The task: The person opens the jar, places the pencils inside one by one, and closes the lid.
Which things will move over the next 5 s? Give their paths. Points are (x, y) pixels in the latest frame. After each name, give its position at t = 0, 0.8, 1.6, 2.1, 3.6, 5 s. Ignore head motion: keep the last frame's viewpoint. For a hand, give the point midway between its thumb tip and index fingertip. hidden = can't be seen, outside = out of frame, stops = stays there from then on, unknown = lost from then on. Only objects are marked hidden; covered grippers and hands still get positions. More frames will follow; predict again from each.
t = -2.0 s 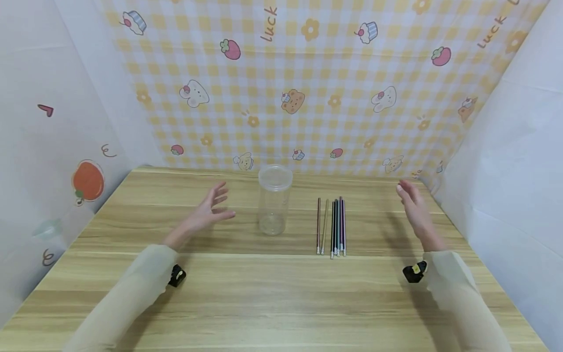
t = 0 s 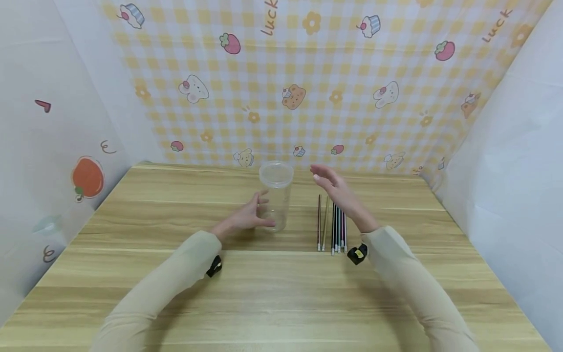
clear plastic jar: (275, 199) (278, 200) (283, 209) stops
clear round jar lid: (276, 173) (281, 174) (285, 180) (285, 175) (287, 180) (288, 181)
left hand: (267, 206) (274, 209) (282, 216) stops
right hand: (311, 170) (279, 172) (277, 179) (289, 171) (270, 182) (272, 182)

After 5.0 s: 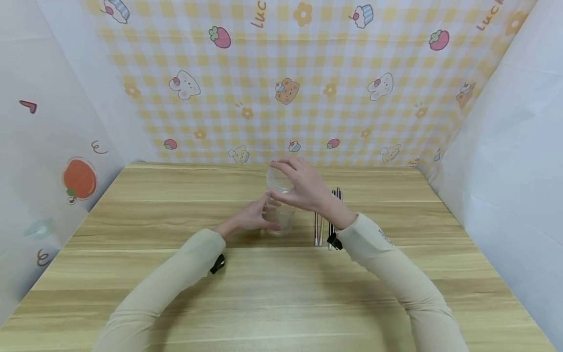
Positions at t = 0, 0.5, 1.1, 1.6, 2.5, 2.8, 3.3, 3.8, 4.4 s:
clear round jar lid: (282, 177) (284, 176) (282, 176) (283, 176) (282, 175) (286, 164) (336, 154) (373, 174) (380, 201)
right hand: (265, 179) (268, 177) (265, 177) (268, 176) (263, 178) (270, 162) (339, 133) (378, 157) (381, 184)

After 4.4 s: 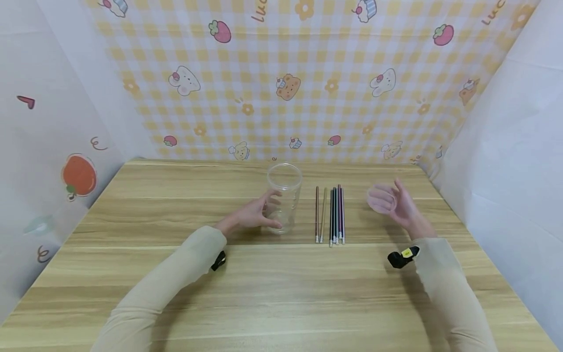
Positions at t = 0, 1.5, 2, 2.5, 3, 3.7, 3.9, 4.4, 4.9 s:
clear round jar lid: (382, 198) (383, 215) stops
dark purple pencil: (340, 213) (340, 213) (340, 213) (340, 213) (340, 213) (340, 213) (340, 213) (343, 213) (346, 201)
right hand: (383, 182) (393, 194) (373, 186) (351, 194) (339, 200) (334, 200) (335, 198) (338, 197) (348, 182)

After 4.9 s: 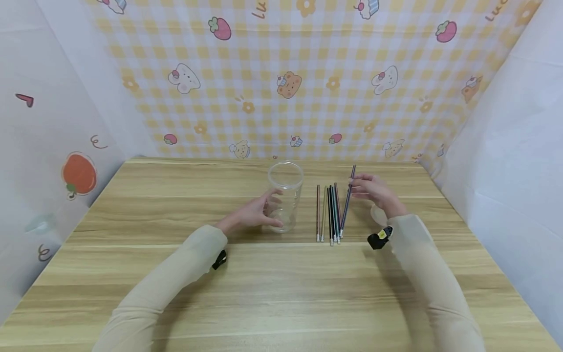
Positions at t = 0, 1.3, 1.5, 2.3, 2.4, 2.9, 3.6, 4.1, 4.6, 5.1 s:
dark purple pencil: (347, 200) (349, 166) (356, 157) (327, 160) (321, 163) (298, 174) (291, 190) (288, 198) (281, 198) (281, 198)
right hand: (349, 181) (366, 150) (374, 142) (345, 145) (338, 149) (308, 160) (299, 157) (294, 160) (321, 155) (331, 174)

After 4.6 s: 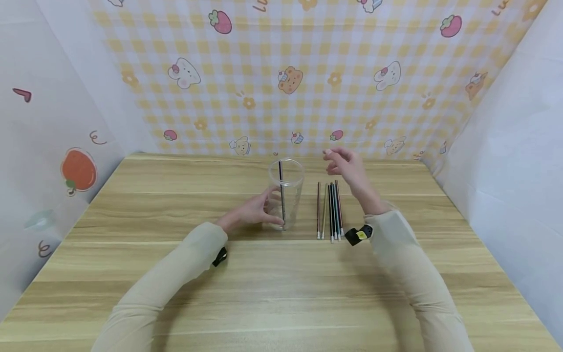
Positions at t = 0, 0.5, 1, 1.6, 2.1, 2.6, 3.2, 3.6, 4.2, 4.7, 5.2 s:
red pencil: (340, 207) (340, 207) (340, 207) (339, 207) (342, 208) (343, 208) (349, 205) (354, 194) (349, 174) (339, 160) (332, 140)
right hand: (322, 152) (332, 171) (338, 182) (338, 190) (339, 191) (341, 195) (346, 186) (353, 172) (348, 148) (335, 133) (332, 112)

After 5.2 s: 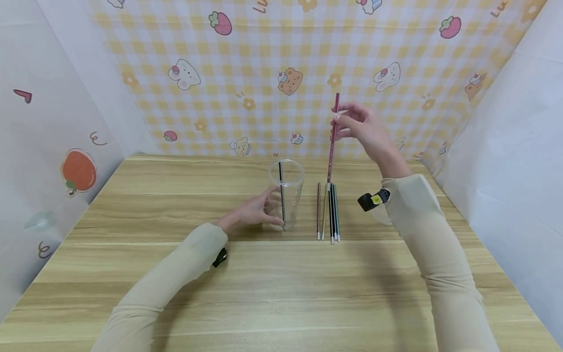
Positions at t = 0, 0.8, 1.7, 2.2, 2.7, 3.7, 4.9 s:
red pencil: (333, 141) (318, 121) (293, 162) (290, 175) (289, 183) (286, 194) (286, 194)
right hand: (332, 113) (325, 93) (289, 137) (286, 149) (284, 157) (286, 158) (324, 168)

